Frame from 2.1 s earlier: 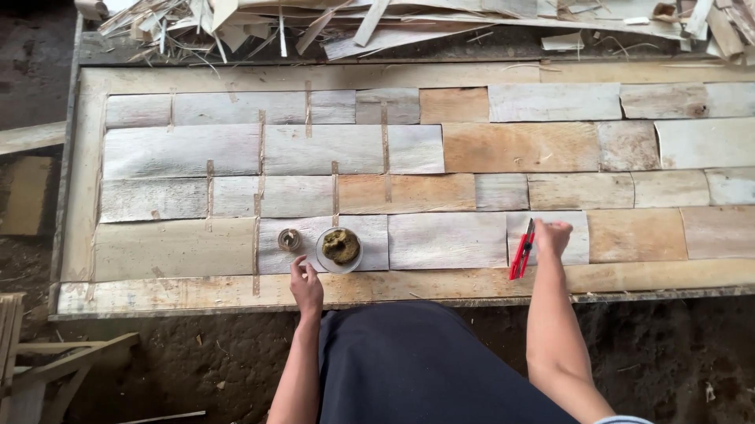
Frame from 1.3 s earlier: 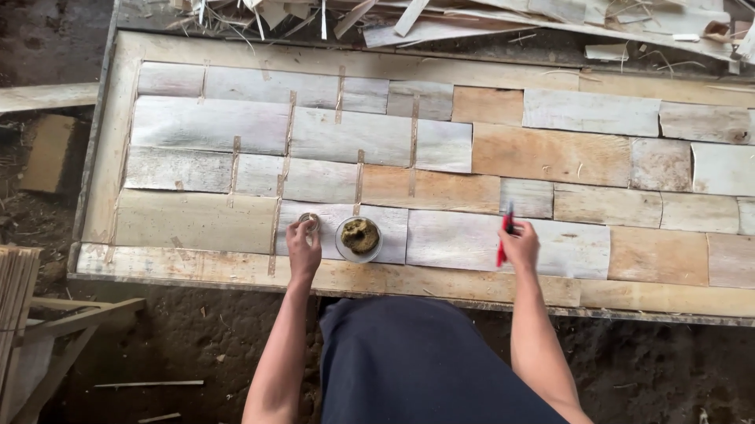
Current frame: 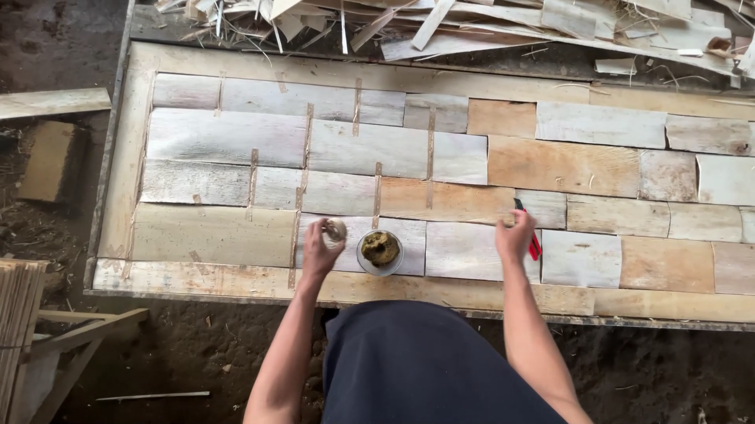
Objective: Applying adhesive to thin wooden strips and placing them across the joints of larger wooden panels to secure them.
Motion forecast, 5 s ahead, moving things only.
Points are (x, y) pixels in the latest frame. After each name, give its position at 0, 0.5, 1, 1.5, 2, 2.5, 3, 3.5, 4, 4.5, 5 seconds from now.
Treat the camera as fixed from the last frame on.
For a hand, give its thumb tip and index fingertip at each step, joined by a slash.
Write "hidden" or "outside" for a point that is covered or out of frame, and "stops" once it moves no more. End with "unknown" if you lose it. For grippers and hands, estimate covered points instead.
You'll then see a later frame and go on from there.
small roll of brown tape: (335, 231) (371, 226) (361, 236) (351, 242) (346, 240) (345, 244) (337, 238) (340, 243) stops
left hand: (343, 245)/(328, 219) (378, 242)/(365, 210) (365, 255)/(363, 220) (356, 259)/(360, 226) (352, 259)/(359, 226) (350, 259)/(362, 230) (351, 250)/(358, 225) (350, 252)/(360, 228) (351, 250)/(360, 236) (354, 250)/(362, 236) (358, 248)/(363, 233)
right hand: (500, 219)/(512, 210) (374, 242)/(378, 216) (360, 250)/(364, 231) (353, 255)/(359, 242) (355, 250)/(362, 237) (358, 242)/(359, 237) (364, 232)/(368, 222) (358, 240)/(362, 232) (363, 232)/(371, 228) (351, 242)/(357, 242) (357, 229)/(362, 230)

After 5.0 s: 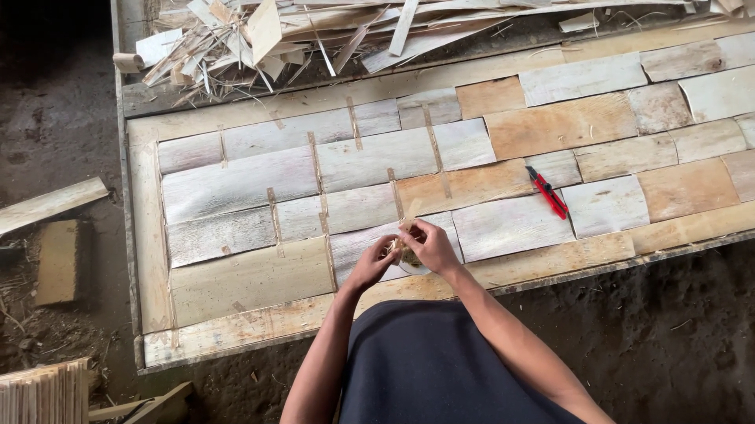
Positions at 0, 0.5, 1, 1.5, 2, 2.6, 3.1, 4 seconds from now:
small roll of brown tape: (388, 250) (388, 252) (387, 249) (387, 249) (386, 248) (389, 247) (385, 254) (354, 260)
strip of perforated brown tape: (406, 226) (407, 227) (404, 226) (404, 229) (402, 222) (394, 225) (398, 229) (386, 220)
left hand: (402, 251)/(400, 237) (402, 254)/(403, 235) (400, 245)/(401, 234) (398, 245)/(400, 236) (395, 249)/(397, 237) (392, 245)/(402, 239) (387, 245)/(397, 241) (361, 261)/(363, 254)
right hand: (398, 232)/(402, 232) (401, 236)/(401, 237) (396, 240)/(401, 242) (393, 244)/(395, 241) (396, 247)/(396, 242) (393, 246)/(394, 242) (395, 248)/(394, 246) (409, 245)/(408, 240)

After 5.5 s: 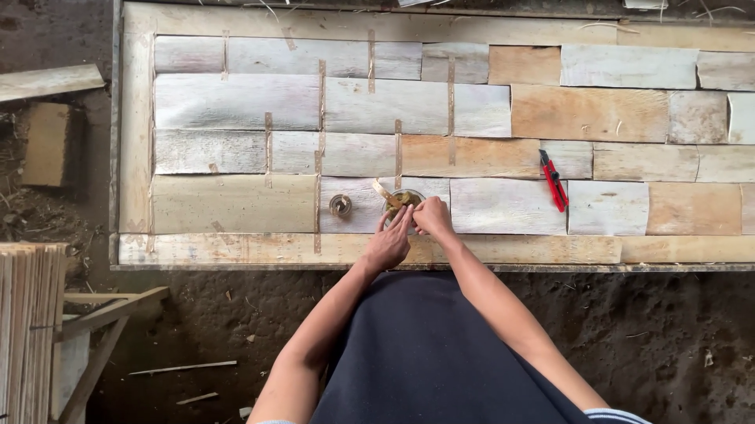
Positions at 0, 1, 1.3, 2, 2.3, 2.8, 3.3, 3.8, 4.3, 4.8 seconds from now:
strip of perforated brown tape: (388, 196) (385, 197) (388, 199) (423, 217) (435, 213) (473, 180) (479, 171) (474, 145) (478, 138) (482, 126)
left hand: (405, 244)/(412, 208) (405, 241)/(408, 198) (406, 240)/(407, 197) (406, 241)/(407, 198) (410, 242)/(410, 199) (453, 179)/(462, 168) (479, 178)/(482, 161) (472, 150)/(461, 130) (478, 145)/(461, 125) (449, 160)/(446, 127)
right hand: (414, 214)/(412, 216) (414, 218)/(413, 219) (419, 218)/(419, 223) (437, 221)/(438, 223) (459, 210)/(461, 211) (490, 179)/(491, 182) (487, 176)/(489, 174) (494, 148)/(492, 139) (491, 141)/(487, 137) (494, 124)/(493, 120)

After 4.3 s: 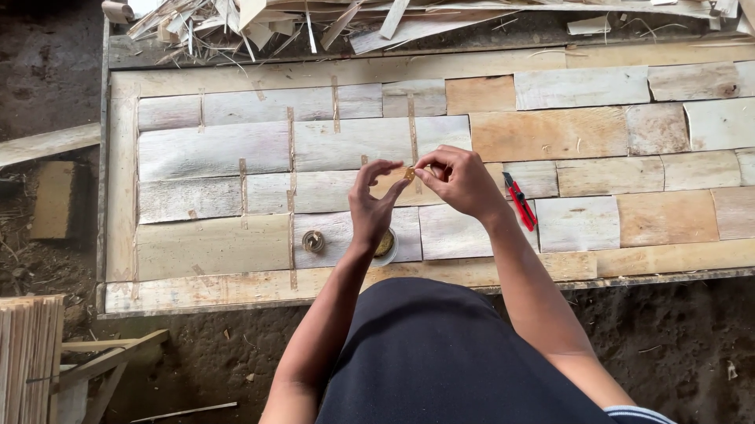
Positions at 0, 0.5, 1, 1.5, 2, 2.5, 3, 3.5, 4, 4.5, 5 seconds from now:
strip of perforated brown tape: (409, 173) (404, 164) (400, 173) (401, 157) (392, 130) (385, 111) (383, 105) (381, 99) stops
left hand: (411, 179)/(393, 163) (398, 192)/(389, 163) (396, 190)/(389, 164) (398, 199)/(387, 169) (392, 176)/(377, 162) (387, 146)/(377, 145) (385, 137)/(377, 138) stops
right hand: (420, 175)/(416, 172) (414, 161)/(413, 158) (410, 164)/(408, 161) (414, 131)/(413, 128) (397, 91)/(398, 91) (385, 76)/(385, 74) (378, 72)/(380, 70) (377, 63)/(382, 64) (372, 58)/(380, 62) (373, 63)/(379, 65) (375, 65)/(385, 62)

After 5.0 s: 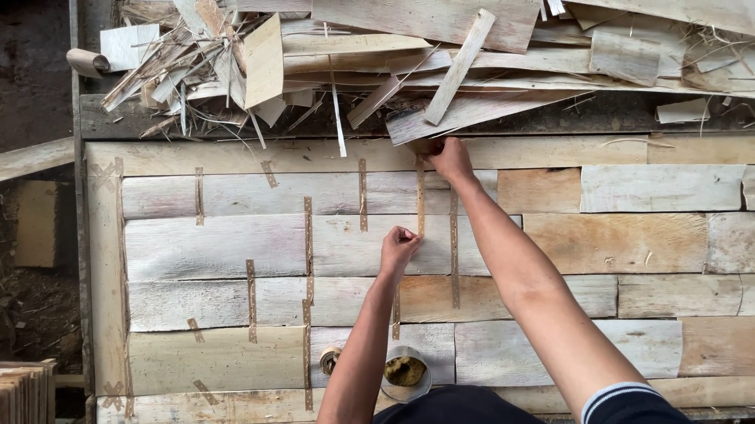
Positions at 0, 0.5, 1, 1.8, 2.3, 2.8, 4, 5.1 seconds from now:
left hand: (422, 238)/(412, 237) (421, 235)/(413, 233) (424, 235)/(413, 233) (421, 234)/(412, 233) (403, 219)/(407, 211) (403, 197)/(424, 176) (409, 194)/(425, 176) (408, 204)/(422, 190)
right hand: (421, 157)/(431, 150) (429, 223)/(429, 223) (424, 237)/(424, 236) stops

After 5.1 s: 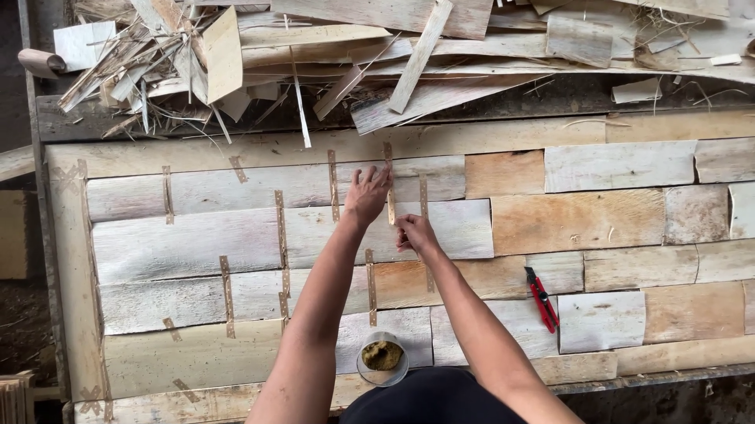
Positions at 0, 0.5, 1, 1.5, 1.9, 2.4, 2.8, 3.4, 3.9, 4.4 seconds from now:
left hand: (378, 193)/(392, 178) (378, 198)/(392, 183) (384, 207)/(392, 195) (386, 221)/(393, 205) (389, 235)/(396, 218) (391, 244)/(399, 225) stops
right hand: (395, 220)/(394, 224) (395, 220)/(395, 224) (396, 221)/(395, 223) (397, 226)/(397, 223) (399, 230)/(397, 226) (405, 232)/(390, 213) (408, 234)/(392, 210) (401, 203)/(392, 178) (398, 177)/(390, 159) (398, 184)/(389, 155)

